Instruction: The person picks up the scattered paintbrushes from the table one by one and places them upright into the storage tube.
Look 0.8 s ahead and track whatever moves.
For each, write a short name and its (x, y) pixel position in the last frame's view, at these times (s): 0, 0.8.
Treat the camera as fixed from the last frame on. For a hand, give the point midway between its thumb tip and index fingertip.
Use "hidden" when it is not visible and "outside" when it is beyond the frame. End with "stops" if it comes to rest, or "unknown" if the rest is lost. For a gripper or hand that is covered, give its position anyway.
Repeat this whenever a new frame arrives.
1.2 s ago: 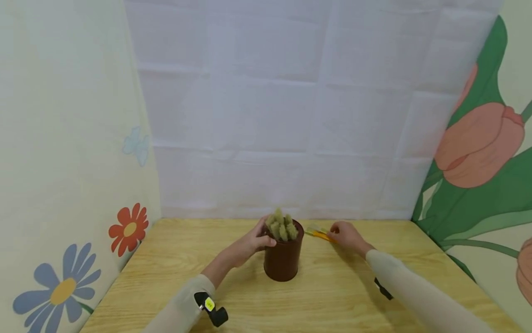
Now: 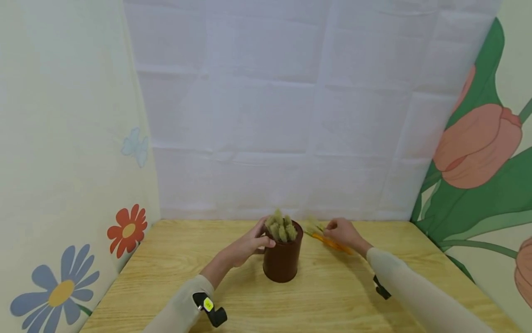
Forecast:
orange-handled paintbrush: (327, 235) (311, 213)
right hand: (316, 232) (300, 209)

